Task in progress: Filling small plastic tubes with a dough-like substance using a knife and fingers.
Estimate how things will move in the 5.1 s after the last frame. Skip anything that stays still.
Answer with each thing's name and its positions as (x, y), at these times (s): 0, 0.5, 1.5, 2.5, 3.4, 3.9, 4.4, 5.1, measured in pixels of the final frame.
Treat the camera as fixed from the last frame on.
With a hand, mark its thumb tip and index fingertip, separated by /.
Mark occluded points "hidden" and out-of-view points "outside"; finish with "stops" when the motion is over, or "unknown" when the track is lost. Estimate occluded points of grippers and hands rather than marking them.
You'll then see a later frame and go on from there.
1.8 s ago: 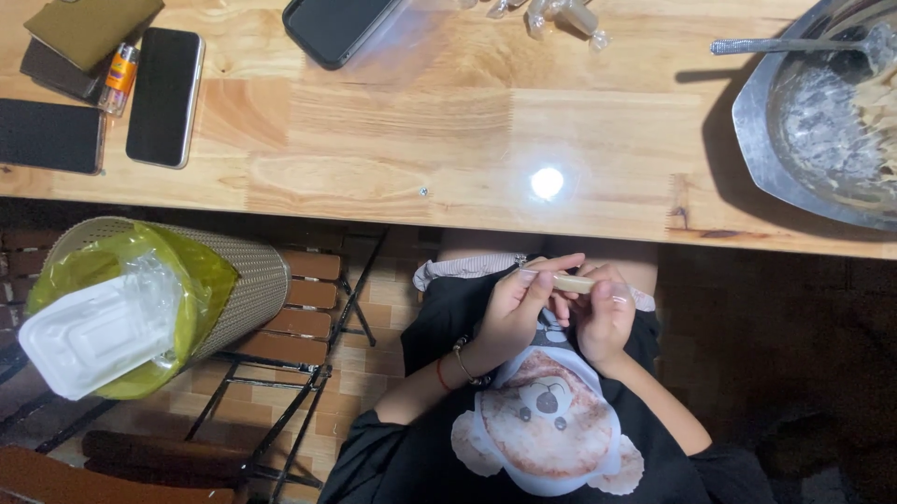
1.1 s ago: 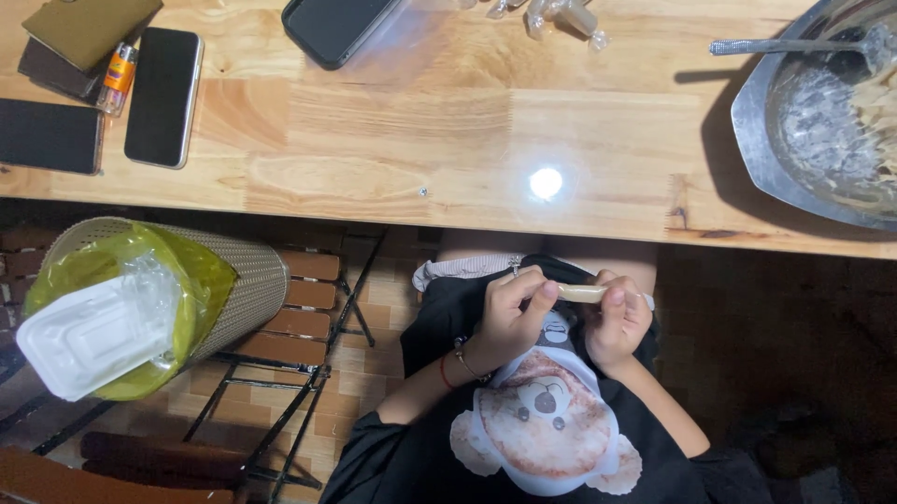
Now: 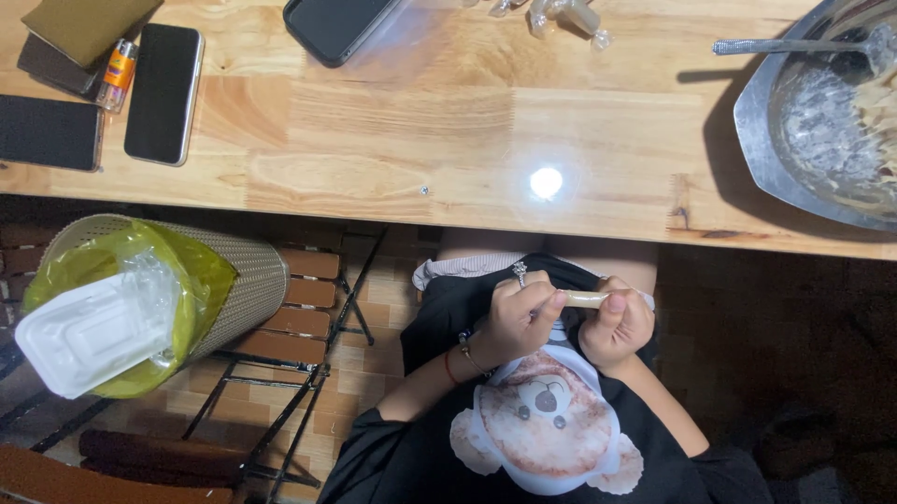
small beige dough roll: (584, 298) (582, 304) (589, 311) (581, 327) (578, 284) (574, 301) (576, 272) (563, 288)
left hand: (562, 286)/(550, 315) (561, 288)/(551, 320) (573, 311)/(556, 325) (567, 311)/(562, 332) (560, 283)/(555, 279) (559, 370)/(570, 253) (566, 277)/(559, 237) (570, 295)/(569, 275)
right hand: (624, 295)/(600, 314) (625, 300)/(599, 320) (623, 320)/(611, 323) (606, 323)/(575, 320) (579, 293)/(595, 285) (564, 314)/(586, 315) (590, 278)/(588, 264) (573, 289)/(572, 280)

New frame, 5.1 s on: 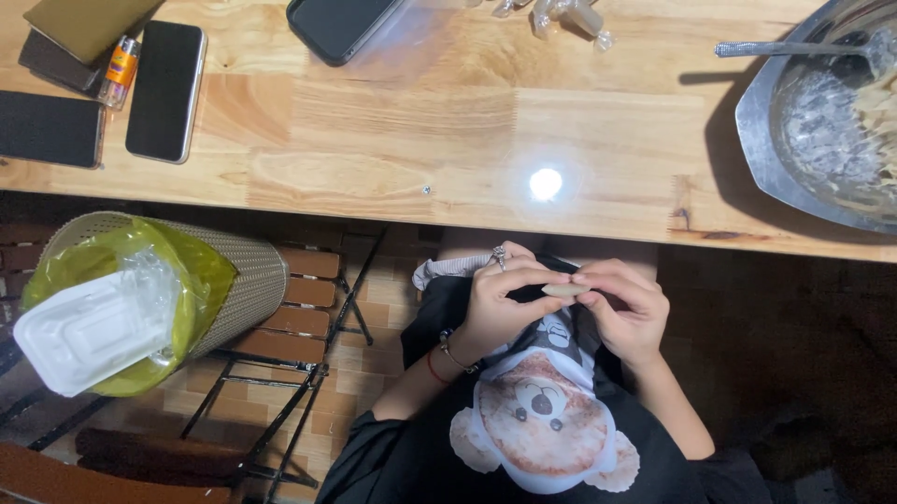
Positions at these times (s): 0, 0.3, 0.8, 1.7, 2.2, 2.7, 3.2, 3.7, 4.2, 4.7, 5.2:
small beige dough roll: (565, 290) (556, 279) (359, 113) (418, 139) (347, 85) (311, 32) (312, 13) (322, 43) (536, 249) (518, 270) (508, 283)
clear plastic wrapper sheet: hidden hidden hidden (463, 111) (439, 88) (397, 45) (398, 38) (505, 8) (561, 249) (550, 272) (540, 273)
phone in dark case: (343, 20) (343, 20) (343, 20) (343, 20) (344, 11) outside outside (355, 8) (359, 17) stops
left hand: (572, 296)/(570, 276) (553, 272)/(550, 269) (375, 117)/(360, 110) (424, 143)/(416, 133) (357, 92)/(347, 83) (319, 39)/(313, 30) (318, 23)/(311, 17) (333, 53)/(326, 46) (540, 268)/(542, 241) (522, 281)/(523, 262) (512, 296)/(515, 276)
right hand: (575, 290)/(574, 281) (624, 276)/(591, 244) (433, 74)/(434, 50) (471, 24)/(500, 65) (418, 33)/(451, 40) (412, 23)/(437, 23) outside outside (555, 227)/(555, 212) (550, 146)/(529, 155) (505, 21)/(498, 25)

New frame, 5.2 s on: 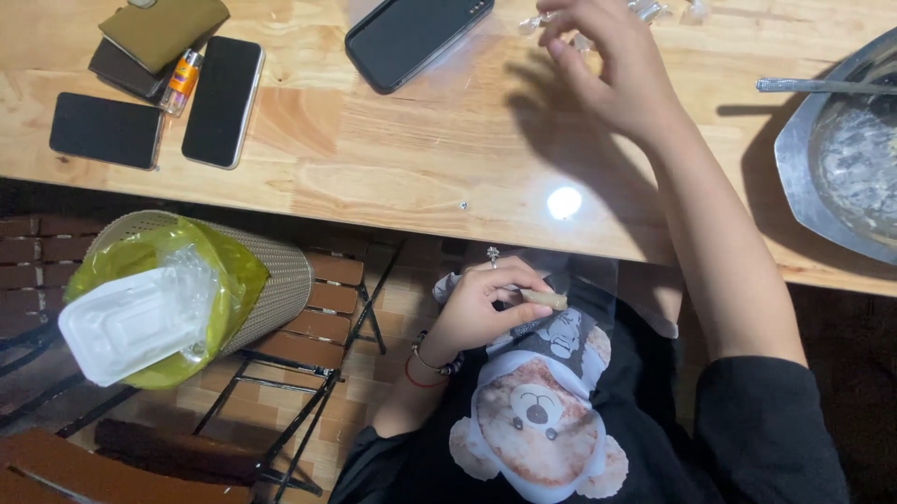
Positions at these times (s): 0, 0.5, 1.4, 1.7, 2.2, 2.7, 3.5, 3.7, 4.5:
small beige dough roll: (542, 298) (578, 328) (588, 312) stops
clear plastic wrapper sheet: (575, 290) (606, 332) (597, 308) (591, 298) (600, 315) stops
left hand: (546, 312)/(550, 292) (581, 338)/(582, 322) (591, 325)/(591, 307) (593, 326)/(595, 306) (598, 331)/(583, 243) (601, 324)/(601, 300) (600, 330)/(599, 305) (603, 334)/(601, 309) (596, 328)/(588, 301)
right hand: (556, 48)/(548, 51) (743, 359)/(696, 352) (614, 309)/(606, 305) (608, 317)/(606, 308) (612, 323)/(610, 315) (606, 324)/(606, 301) (598, 333)/(606, 311) (596, 336)/(605, 315) (598, 334)/(628, 292)

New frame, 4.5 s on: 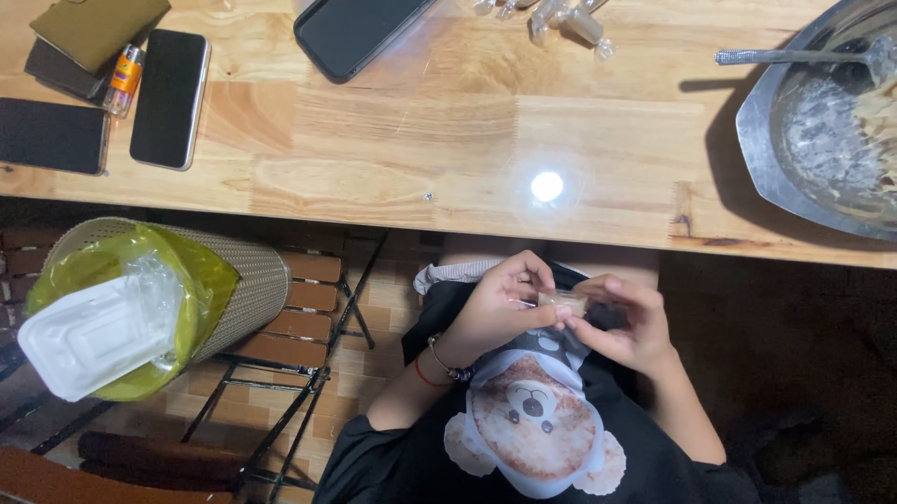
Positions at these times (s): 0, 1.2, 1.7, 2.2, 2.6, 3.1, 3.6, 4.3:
small beige dough roll: (562, 301) (552, 298) (387, 360) (386, 339) (448, 338) (385, 351) (389, 347) (571, 322)
clear plastic wrapper sheet: (566, 308) (555, 316) (411, 365) (409, 350) (460, 354) (408, 367) (410, 357) (577, 333)
left hand: (564, 316)/(556, 289) (548, 317)/(542, 313) (377, 370)/(368, 372) (383, 352)/(373, 349) (442, 356)/(431, 351) (382, 367)/(368, 367) (384, 364)/(375, 360) (562, 339)/(555, 336)
right hand: (568, 321)/(594, 278) (581, 312)/(575, 288) (218, 175)/(200, 158) (182, 145)/(125, 99) (439, 220)/(430, 226) (188, 170)/(185, 149) (161, 118)/(144, 92) (598, 344)/(589, 301)

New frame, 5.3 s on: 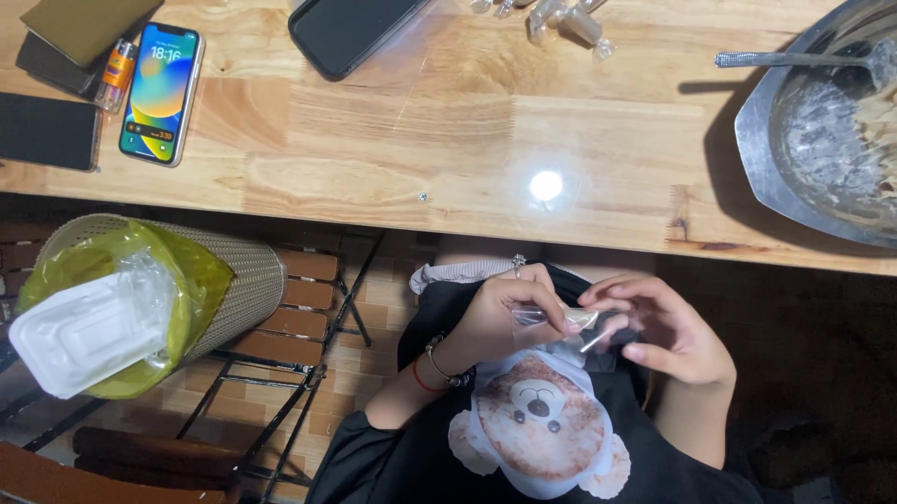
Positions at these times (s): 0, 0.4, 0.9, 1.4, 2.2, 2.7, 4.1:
left hand: (570, 336)/(564, 327) (578, 341)/(572, 335) (581, 346)/(574, 339) (580, 361)/(573, 332) (573, 337)/(576, 315) (572, 333)/(574, 312) (569, 341)/(575, 319)
right hand: (625, 348)/(609, 296) (579, 343)/(578, 326) (576, 339)/(578, 329) (579, 332)/(583, 319) (586, 333)/(589, 321) (633, 341)/(618, 290) (619, 332)/(606, 325)

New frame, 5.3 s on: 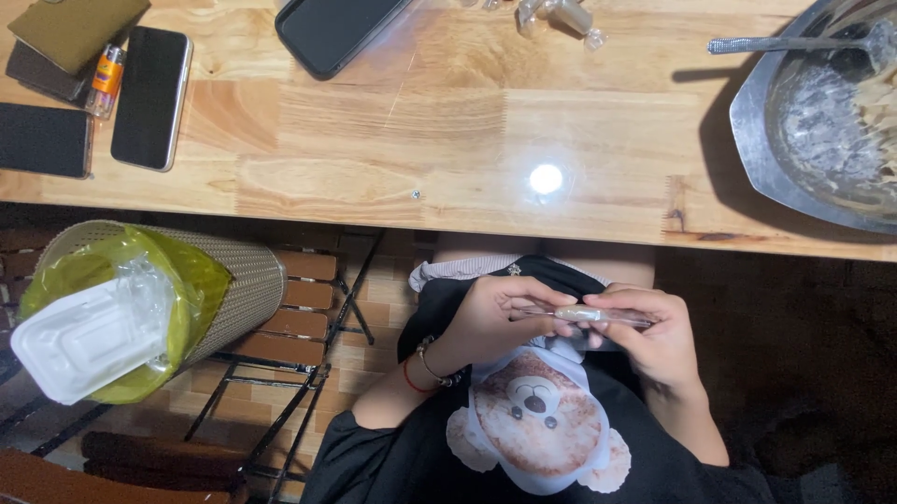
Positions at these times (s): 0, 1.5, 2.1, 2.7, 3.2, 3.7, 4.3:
clear plastic wrapper sheet: (582, 316) (578, 323) (578, 329) (576, 321) (569, 307) (574, 310) (571, 301)
left hand: (563, 327)/(571, 304) (547, 319)/(559, 324) (548, 324)/(559, 339) (557, 335)/(559, 326) (552, 325)/(562, 298) (555, 326)/(564, 309) (561, 310)/(561, 305)
right hand: (592, 322)/(591, 305) (607, 320)/(604, 328) (614, 329)/(608, 338) (605, 331)/(595, 326) (625, 311)/(628, 296) (588, 332)/(587, 325) (571, 311)/(582, 310)

